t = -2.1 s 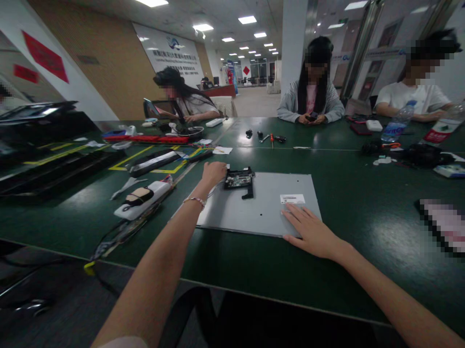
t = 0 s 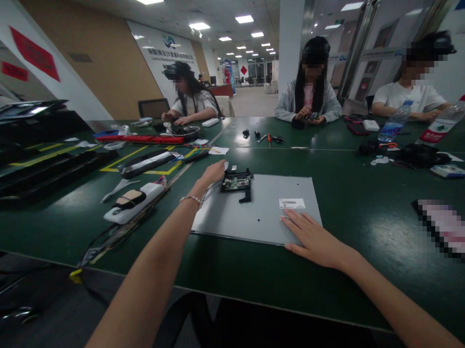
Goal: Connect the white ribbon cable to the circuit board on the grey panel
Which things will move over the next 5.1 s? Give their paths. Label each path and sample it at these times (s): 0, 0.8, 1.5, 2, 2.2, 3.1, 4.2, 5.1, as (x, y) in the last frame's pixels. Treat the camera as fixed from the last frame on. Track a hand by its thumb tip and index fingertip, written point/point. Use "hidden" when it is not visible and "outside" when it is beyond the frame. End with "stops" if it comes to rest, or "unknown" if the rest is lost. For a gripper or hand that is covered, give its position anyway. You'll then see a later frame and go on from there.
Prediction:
grey metal panel: (252, 206) (254, 208) (258, 211) (269, 218) (275, 219) (290, 220) (302, 226) (302, 226)
circuit board in black bracket: (237, 183) (237, 183) (237, 183) (237, 183) (237, 183) (237, 183) (268, 204) (279, 212)
left hand: (225, 166)/(227, 162) (217, 167)/(214, 160) (210, 177)/(199, 171) unknown
right hand: (287, 248)/(281, 218) (288, 250)/(282, 219) (298, 233)/(290, 218) (313, 213)/(313, 199) (315, 214)/(315, 202) (323, 213)/(324, 201) stops

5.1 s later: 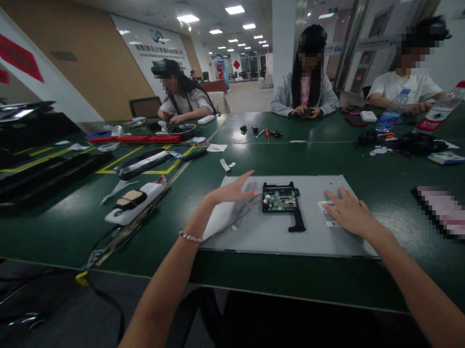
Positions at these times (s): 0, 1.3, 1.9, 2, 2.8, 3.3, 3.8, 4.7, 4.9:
circuit board in black bracket: (280, 200) (280, 200) (295, 203) (295, 203) (299, 203) stops
short white tape strip: (232, 165) (232, 165) (232, 165) (232, 165) (232, 165) (233, 164) (234, 163) (282, 177) (296, 186)
left hand: (256, 195)/(253, 172) (246, 189)/(244, 184) (247, 188)/(243, 183) (247, 188)/(243, 180) (243, 182)/(243, 180) (232, 166)/(232, 168) (232, 164)/(232, 166) (273, 176)/(278, 177) (290, 186)/(295, 186)
right hand: (327, 205)/(328, 192) (322, 200)/(321, 183) (304, 216)/(300, 179) (304, 217)/(301, 179) (314, 199)/(308, 179) (315, 195)/(309, 176) (314, 198)/(307, 179) (313, 194)/(306, 182) (310, 193)/(303, 185)

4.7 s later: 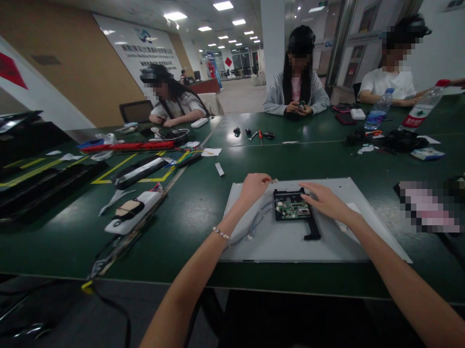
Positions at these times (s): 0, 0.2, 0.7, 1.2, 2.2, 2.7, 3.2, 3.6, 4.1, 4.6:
long white tape strip: (219, 169) (219, 169) (219, 169) (219, 169) (219, 169) (219, 170) (250, 177) (285, 186) hidden hidden
short white tape strip: (274, 181) (287, 189) (292, 193) stops
left hand: (266, 181)/(271, 181) (281, 190)/(287, 190) (285, 194)/(289, 192) (281, 196)/(282, 193) (257, 181)/(261, 177) (225, 183)/(227, 177) (231, 176)/(236, 175) (270, 192)/(281, 189) (283, 203)/(304, 197) (279, 197)/(293, 191)
right hand: (303, 196)/(296, 185) (300, 196)/(294, 188) (300, 195)/(295, 195) (299, 192)/(296, 193) (304, 189)/(299, 187) (308, 189)/(301, 187) (307, 190)/(300, 187) (295, 198)/(289, 188) (293, 202)/(286, 193) (292, 201)/(287, 200)

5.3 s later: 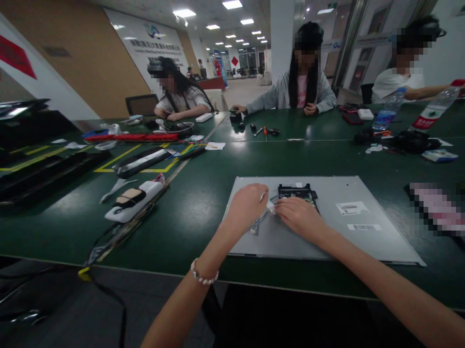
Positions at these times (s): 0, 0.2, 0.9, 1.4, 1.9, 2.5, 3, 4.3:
grey metal panel: (305, 217) (305, 217) (305, 217) (305, 215) (302, 216) (267, 208) (244, 200) (241, 197)
left hand: (266, 193)/(268, 195) (269, 211)/(272, 213) (271, 215)/(271, 211) (266, 207)/(270, 203) (267, 232)/(267, 215) (265, 238)/(262, 222) (265, 240)/(264, 223) (223, 186)/(221, 180)
right hand: (280, 213)/(274, 213) (280, 216)/(275, 217) (300, 221)/(289, 216) (375, 231)/(365, 213) (370, 238)/(359, 217) (315, 226)/(307, 209) (287, 215)/(283, 201) (285, 214)/(281, 200)

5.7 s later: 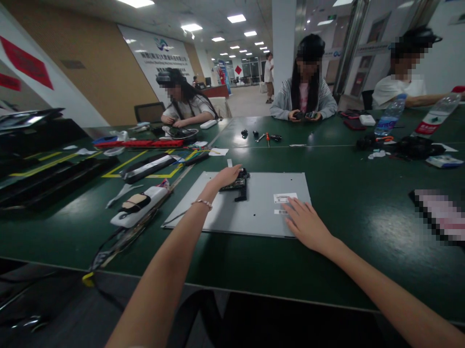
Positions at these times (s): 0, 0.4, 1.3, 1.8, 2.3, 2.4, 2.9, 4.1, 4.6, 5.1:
grey metal panel: (243, 202) (243, 202) (254, 207) (262, 211) (278, 213) (284, 215) (301, 218) (311, 221) stops
circuit board in black bracket: (235, 182) (235, 182) (235, 182) (235, 182) (235, 182) (235, 182) (235, 182) (235, 182) (235, 182) (286, 199)
right hand: (286, 220)/(283, 205) (286, 220)/(283, 206) (297, 213)/(293, 202) (322, 188)/(315, 185) unknown

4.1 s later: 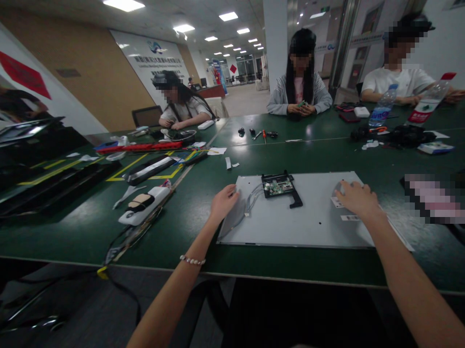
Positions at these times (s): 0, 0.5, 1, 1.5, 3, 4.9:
circuit board in black bracket: (278, 186) (278, 186) (276, 188) (288, 195) (297, 201) (297, 198)
left hand: (238, 193)/(238, 187) (238, 194)/(239, 188) (237, 195)/(239, 189) (238, 197)/(241, 190) (244, 198)/(246, 192) (234, 165)/(234, 165)
right hand: (336, 191)/(341, 185) (322, 190)/(319, 179) (291, 192)/(283, 183) (304, 199)/(299, 194) (316, 192)/(310, 187) (303, 205)/(299, 180)

